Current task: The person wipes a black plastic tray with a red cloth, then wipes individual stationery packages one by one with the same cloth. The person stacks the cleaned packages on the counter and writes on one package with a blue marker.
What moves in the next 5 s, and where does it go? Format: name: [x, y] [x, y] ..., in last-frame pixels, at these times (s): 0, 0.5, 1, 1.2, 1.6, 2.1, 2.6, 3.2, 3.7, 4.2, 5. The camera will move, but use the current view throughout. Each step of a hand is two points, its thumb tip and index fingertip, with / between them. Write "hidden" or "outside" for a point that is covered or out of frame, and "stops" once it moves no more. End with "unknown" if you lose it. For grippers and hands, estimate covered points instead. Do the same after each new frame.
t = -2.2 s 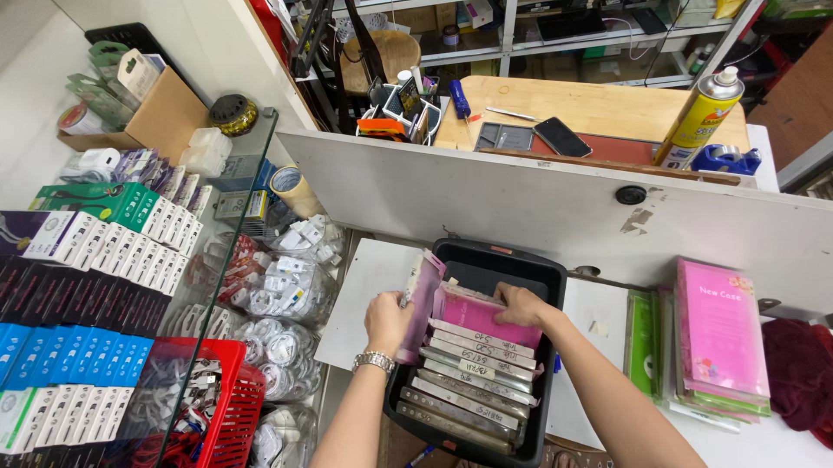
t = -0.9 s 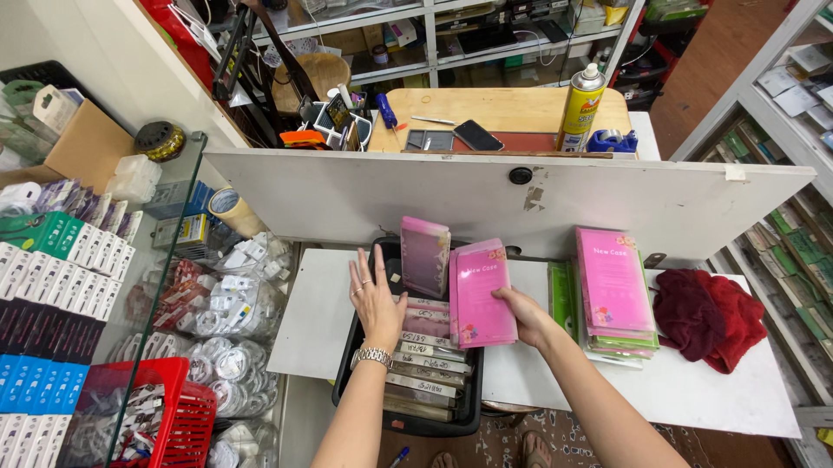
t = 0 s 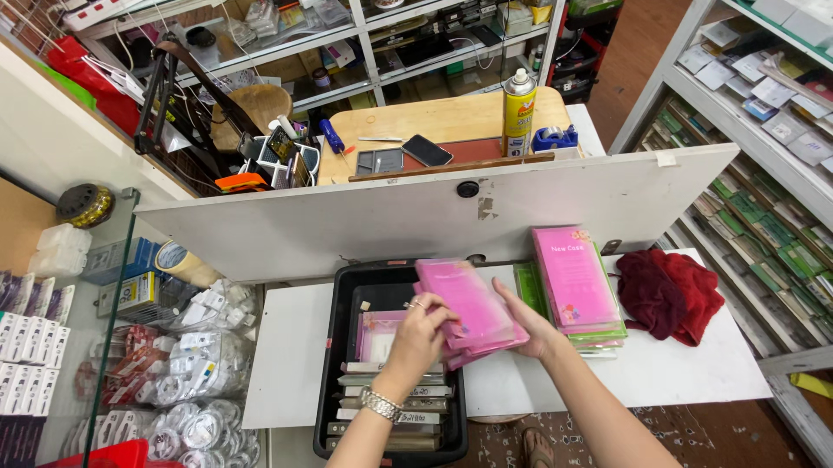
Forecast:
bunch of pink packages: [474, 315] [488, 310] [475, 332] stops
single pink package: [465, 302] [487, 306] [483, 308] [483, 308] [483, 308] [483, 308] [483, 308] [483, 308] hidden hidden hidden
stack of clear labelled packages: [391, 387] [401, 390] [397, 379] [396, 383] [404, 392] [391, 383] [386, 384] [389, 357] [474, 298] [476, 296] [504, 285]
left hand: [445, 328]/[455, 316] [411, 325]/[401, 301] [374, 430]/[358, 346] [380, 454]/[365, 359] [377, 461]/[372, 371] [373, 437]/[316, 382] [376, 426]/[322, 438] [383, 376]/[329, 383] [452, 293]/[430, 256] [443, 295]/[456, 302] [494, 278]/[494, 275]
right hand: [497, 285]/[470, 308] [495, 308]/[519, 286] [407, 379]/[398, 327] [410, 343]/[409, 304] [403, 346]/[412, 319] [393, 327]/[401, 320] [372, 324]/[392, 319] [396, 329]/[401, 315] [514, 291]/[490, 292] [530, 281]/[501, 286] [501, 298]/[516, 267]

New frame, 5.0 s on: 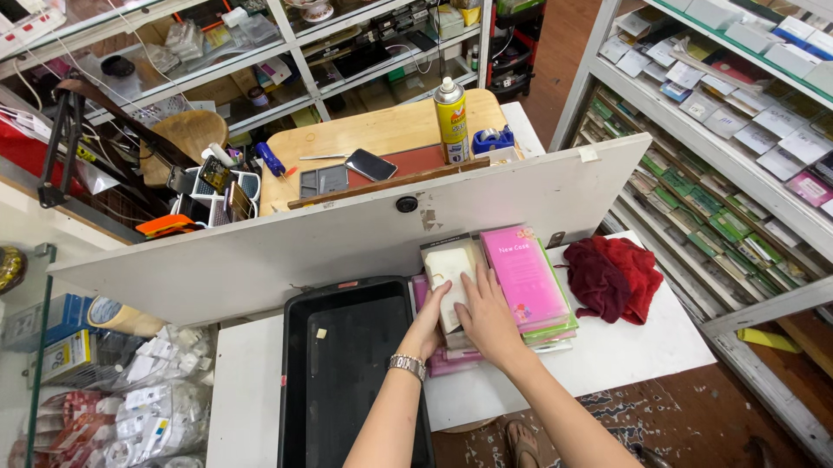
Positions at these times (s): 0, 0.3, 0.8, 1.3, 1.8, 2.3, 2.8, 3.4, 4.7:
black plastic tray: [351, 380] [351, 380] [351, 380] [351, 380] [351, 380] [351, 380] [304, 395] [283, 464] [329, 428]
left hand: [450, 288]/[452, 283] [433, 289]/[423, 285] [328, 350]/[329, 343] [279, 414]/[282, 409] [370, 333]/[378, 322] [304, 392]/[273, 392] outside outside outside
right hand: [458, 307]/[469, 273] [461, 305]/[465, 278] [373, 347]/[374, 328] [307, 383]/[311, 381] [390, 334]/[385, 324] [434, 406]/[438, 382] [398, 402]/[396, 381] [342, 420]/[339, 407] [390, 383]/[399, 376]

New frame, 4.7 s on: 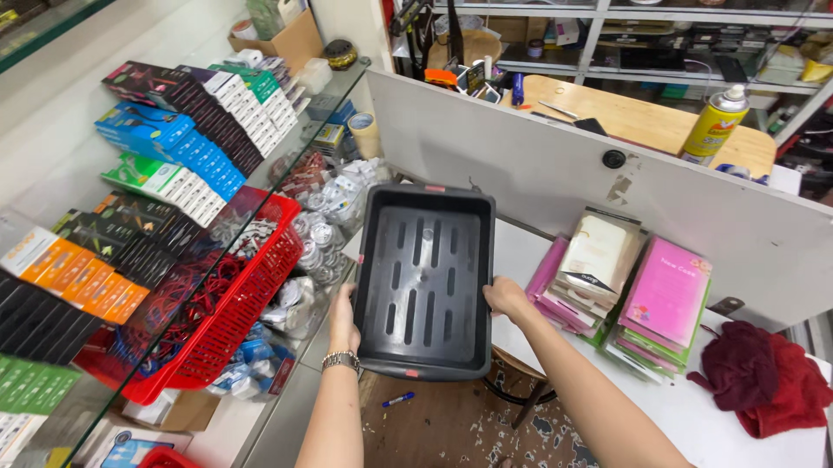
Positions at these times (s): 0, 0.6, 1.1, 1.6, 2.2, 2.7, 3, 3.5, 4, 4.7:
black plastic tray: [424, 282] [472, 281] [476, 272] [476, 272] [476, 272] [476, 272] [476, 272] [476, 272] [473, 267] [472, 255]
dark maroon cloth: [739, 365] [739, 365] [739, 365] [759, 372] [786, 333] [680, 273] [520, 224] [463, 249] [412, 238] [439, 187]
red cloth: [791, 387] [791, 387] [791, 387] [792, 399] [760, 400] [747, 413] stops
left hand: [351, 284]/[357, 284] [442, 245]/[437, 240] [732, 361]/[732, 344] [776, 397]/[767, 339] [798, 318]/[787, 300] [690, 236]/[675, 220] [517, 213]/[521, 208] [391, 210]/[408, 219] [392, 220]/[418, 246] [438, 219]/[439, 218]
right hand: [484, 286]/[492, 291] [517, 290]/[517, 282] [765, 364]/[750, 358] [785, 396]/[823, 383] [827, 373]/outside [709, 244]/[715, 239] [520, 253]/[534, 222] [456, 237]/[475, 229] [415, 245]/[415, 223] [443, 192]/[443, 168]

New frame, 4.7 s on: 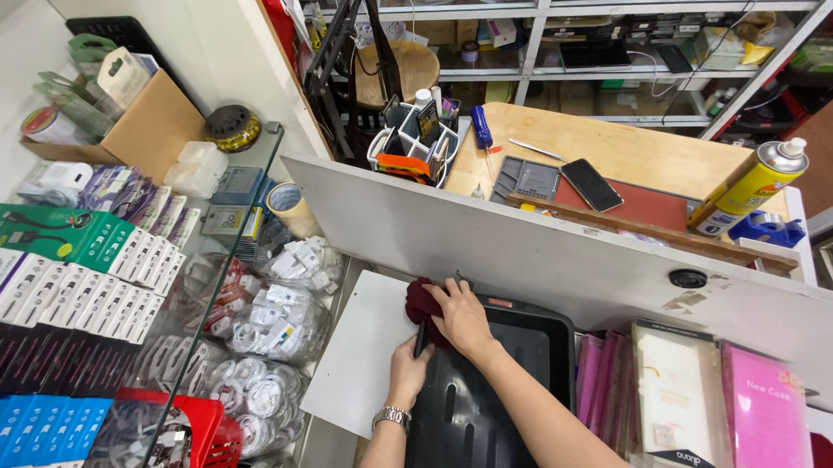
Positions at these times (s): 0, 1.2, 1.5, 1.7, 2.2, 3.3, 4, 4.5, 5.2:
black plastic tray: [489, 390] [487, 431] [477, 418] [484, 414] [489, 424] [451, 434] [453, 402] [439, 404] [437, 400]
dark maroon cloth: [426, 306] [516, 336] [455, 332] [454, 358] [459, 385] [463, 299] [454, 314] [388, 347] [457, 313]
left hand: [432, 346]/[432, 339] [428, 367]/[415, 338] [420, 349]/[411, 322] [414, 342]/[409, 317] [424, 347]/[415, 320] [391, 377]/[328, 318] [318, 399]/[333, 383] [337, 370]/[329, 321] [325, 365]/[303, 335]
right hand: [435, 318]/[427, 284] [498, 338]/[534, 314] [435, 352]/[439, 313] [419, 395]/[407, 352] [452, 356]/[426, 318] [470, 306]/[493, 264] [467, 323]/[489, 287] [401, 357]/[398, 313] [463, 331]/[476, 300]

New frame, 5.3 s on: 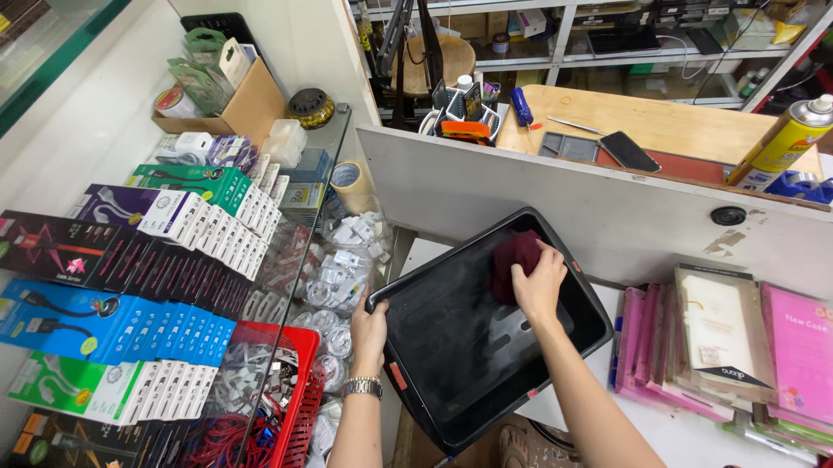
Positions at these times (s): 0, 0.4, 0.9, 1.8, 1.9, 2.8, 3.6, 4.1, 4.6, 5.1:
black plastic tray: [485, 329] [492, 319] [502, 321] [511, 334] [493, 344] [508, 319] [514, 327] [504, 330] [523, 334] [525, 327]
dark maroon cloth: [515, 264] [457, 301] [488, 287] [485, 276] [518, 265] [474, 232] [474, 237] [546, 281] [528, 274] [501, 272]
left hand: [386, 300]/[367, 280] [392, 295]/[377, 274] [393, 309]/[384, 275] [400, 322]/[382, 292] [393, 324]/[372, 290] [457, 267]/[440, 226] [461, 280]/[426, 229] [453, 281]/[410, 236] [481, 281]/[438, 235] [467, 260]/[419, 238]
right hand: [514, 266]/[536, 241] [425, 312]/[432, 277] [491, 279]/[484, 245] [487, 278]/[475, 243] [530, 252]/[531, 215] [475, 234]/[466, 190] [469, 244]/[463, 208] [577, 241]/[591, 223] [511, 249]/[530, 241] [489, 284]/[507, 248]

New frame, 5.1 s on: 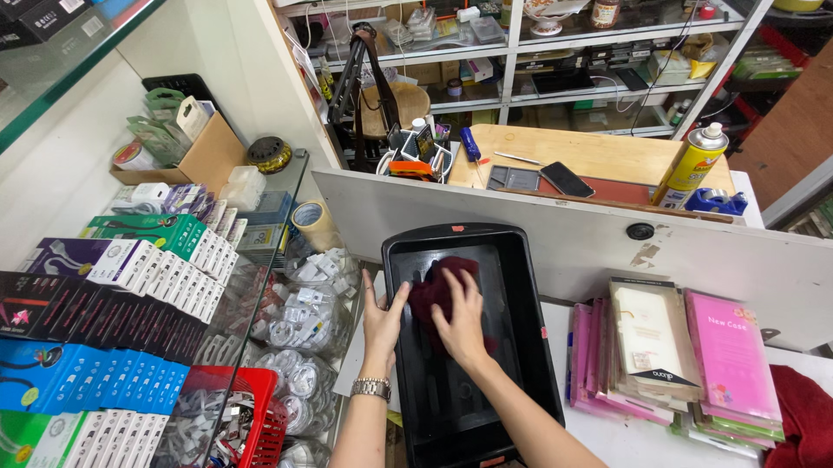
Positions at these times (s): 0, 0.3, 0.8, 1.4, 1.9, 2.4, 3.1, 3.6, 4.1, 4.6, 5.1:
black plastic tray: [469, 344] [485, 349] [474, 350] [472, 356] [454, 357] [451, 372] [451, 376] [450, 351] [456, 342] [467, 359] [469, 357]
dark maroon cloth: [442, 294] [436, 278] [482, 295] [489, 291] [495, 371] [490, 294] [490, 327] [492, 382] [421, 410] [435, 288] [446, 272]
left hand: [407, 287]/[363, 270] [420, 291]/[375, 271] [419, 295]/[363, 275] [426, 314]/[369, 275] [410, 311]/[353, 275] [413, 329]/[352, 282] [422, 319]/[370, 262] [409, 307]/[350, 268] [412, 303]/[352, 272] [426, 299]/[367, 273] [420, 310]/[366, 275]
right hand: [432, 307]/[445, 271] [423, 296]/[419, 277] [502, 277]/[503, 267] [491, 304]/[491, 270] [502, 353]/[502, 329] [494, 279]/[513, 251] [508, 328]/[493, 297] [498, 410]/[490, 371] [426, 408]/[432, 383] [422, 302]/[431, 280] [431, 284]/[440, 258]

